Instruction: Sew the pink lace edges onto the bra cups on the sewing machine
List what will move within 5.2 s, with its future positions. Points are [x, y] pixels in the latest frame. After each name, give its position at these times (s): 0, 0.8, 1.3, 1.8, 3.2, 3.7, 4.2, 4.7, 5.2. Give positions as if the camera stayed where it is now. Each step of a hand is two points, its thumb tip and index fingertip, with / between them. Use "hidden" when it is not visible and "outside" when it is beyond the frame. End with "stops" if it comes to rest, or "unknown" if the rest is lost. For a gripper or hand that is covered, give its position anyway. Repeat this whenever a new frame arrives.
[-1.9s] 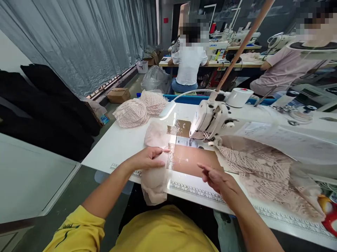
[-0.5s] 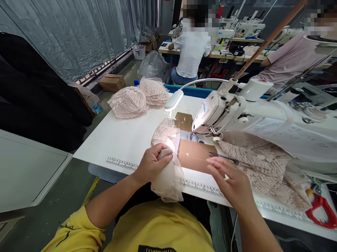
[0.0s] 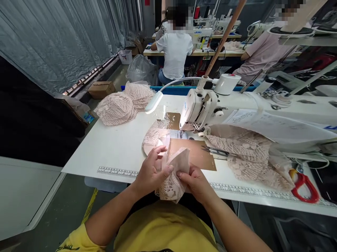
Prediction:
pink lace bra cup: [174, 176] [167, 175] [185, 182] [225, 169] [168, 176] [170, 177] [170, 173] [173, 167] [170, 178]
pink lace bra cup: [156, 138] [156, 138] [158, 137] [124, 136] stops
left hand: [171, 167]/[169, 153] [154, 151]/[155, 159] [168, 156]/[169, 153] [146, 157]/[144, 139] [162, 152]/[157, 163] [172, 174]/[169, 152] [156, 152]/[158, 165] [173, 184]/[175, 163] [165, 180]/[167, 164]
right hand: [178, 171]/[173, 167] [181, 179]/[182, 179] [200, 175]/[188, 169] [193, 179]/[186, 181] [175, 185]/[182, 184] [179, 158]/[184, 172] [183, 164]/[183, 173] [184, 156]/[184, 163] [168, 175]/[172, 178]

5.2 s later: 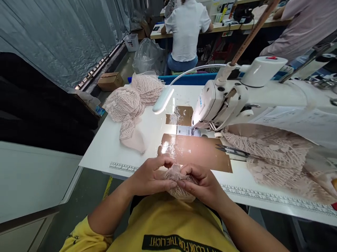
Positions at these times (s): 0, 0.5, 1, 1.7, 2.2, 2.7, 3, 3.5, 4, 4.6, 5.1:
pink lace bra cup: [180, 183] [177, 182] [181, 180] [191, 180] [163, 135] [181, 141] [179, 138] [179, 133] [176, 131] [134, 142] [134, 142]
pink lace bra cup: [132, 134] [132, 134] [132, 134] [132, 134] [132, 134] [132, 134] [132, 134] [132, 134] [132, 134] [119, 135] [180, 184]
left hand: [175, 186]/[176, 167] [176, 182]/[175, 176] [178, 170]/[174, 174] [193, 165]/[186, 168] [180, 136]/[179, 142] [193, 144]/[193, 147] [190, 140]/[194, 138] [188, 137]/[194, 134] [186, 136]/[190, 128] [124, 150]/[125, 148] [171, 158]/[170, 156]
right hand: [178, 181]/[182, 182] [180, 173]/[183, 179] [186, 169]/[182, 161] [191, 162]/[194, 168] [213, 148]/[206, 149] [201, 148]/[192, 146] [204, 146]/[191, 140] [202, 144]/[190, 136] [200, 143]/[191, 137] [196, 143]/[190, 138] [183, 175]/[173, 160]

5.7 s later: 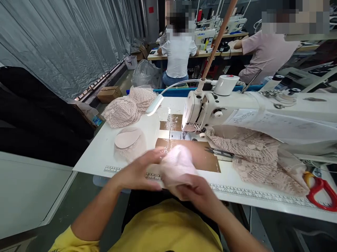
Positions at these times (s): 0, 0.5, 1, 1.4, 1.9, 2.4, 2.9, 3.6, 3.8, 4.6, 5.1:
pink lace bra cup: [178, 170] [169, 171] [173, 184] [168, 175] [178, 188] [172, 181] [174, 179] [163, 155] [154, 131] [167, 141] [168, 138]
left hand: [157, 180]/[162, 154] [157, 187]/[173, 171] [160, 186]/[166, 176] [155, 169]/[157, 169] [163, 185]/[163, 153] [172, 181]/[170, 177] [174, 166]/[173, 169] [154, 135]/[152, 140] [162, 129]/[161, 134] [186, 144]/[185, 146] [183, 141]/[186, 140]
right hand: [186, 186]/[183, 188] [179, 175]/[176, 176] [180, 175]/[184, 174] [189, 164]/[182, 168] [176, 177]/[177, 177] [175, 168]/[178, 174] [175, 163]/[177, 163] [197, 152]/[195, 149] [206, 149]/[202, 150] [194, 148]/[185, 145] [192, 147]/[184, 141]

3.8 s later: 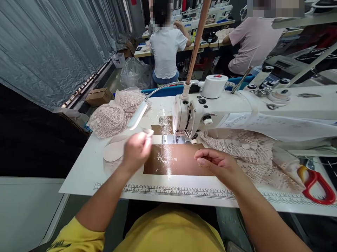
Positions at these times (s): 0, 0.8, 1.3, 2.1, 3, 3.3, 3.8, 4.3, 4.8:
pink lace bra cup: [143, 141] [160, 147] [161, 144] [163, 147] [169, 170] [167, 166] [162, 161] stops
left hand: [150, 139]/[150, 145] [178, 151]/[178, 152] [175, 147]/[179, 145] [164, 154]/[174, 150] [173, 154]/[177, 145] [172, 152]/[178, 143] [175, 158]/[173, 158] [170, 156]/[169, 160] [172, 165]/[181, 162]
right hand: [198, 159]/[195, 158] [187, 153]/[178, 150] [186, 152]/[177, 146] [187, 152]/[177, 148] [188, 152]/[178, 147] [190, 151]/[179, 146] [190, 150]/[182, 148] [188, 157]/[180, 155] [192, 172]/[181, 166]

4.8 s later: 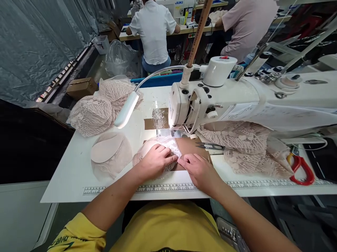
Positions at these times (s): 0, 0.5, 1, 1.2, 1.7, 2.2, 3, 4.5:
pink lace bra cup: [159, 155] [159, 155] [156, 154] [156, 154] [156, 153] [153, 138] [150, 133] [158, 152]
left hand: [169, 161]/[178, 157] [168, 162]/[178, 156] [168, 161]/[178, 152] [167, 159]/[176, 151] [164, 155]/[174, 148] [163, 143]/[172, 136] [164, 139]/[172, 134] [170, 146]/[173, 140]
right hand: [189, 166]/[177, 161] [191, 164]/[178, 159] [190, 161]/[179, 156] [191, 161]/[179, 156] [189, 159]/[179, 157] [183, 148]/[174, 146] [183, 145]/[172, 140] [182, 144]/[173, 140]

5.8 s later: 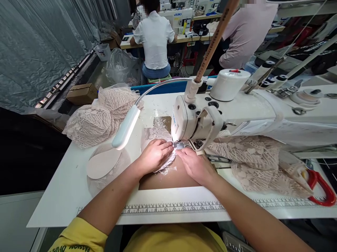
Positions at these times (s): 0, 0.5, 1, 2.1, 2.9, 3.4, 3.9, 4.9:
pink lace bra cup: [107, 168] [107, 168] [107, 168] [107, 168] [107, 168] [107, 168] [107, 168] [98, 182]
pink lace bra cup: [158, 148] [156, 147] [156, 146] [155, 148] [154, 147] [152, 146] [151, 141] [138, 140]
left hand: [171, 155]/[175, 149] [173, 163]/[176, 156] [173, 161]/[177, 153] [173, 160]/[175, 157] [173, 165]/[175, 162] [172, 161]/[176, 157] [165, 148]/[170, 144] [92, 174]/[92, 171]

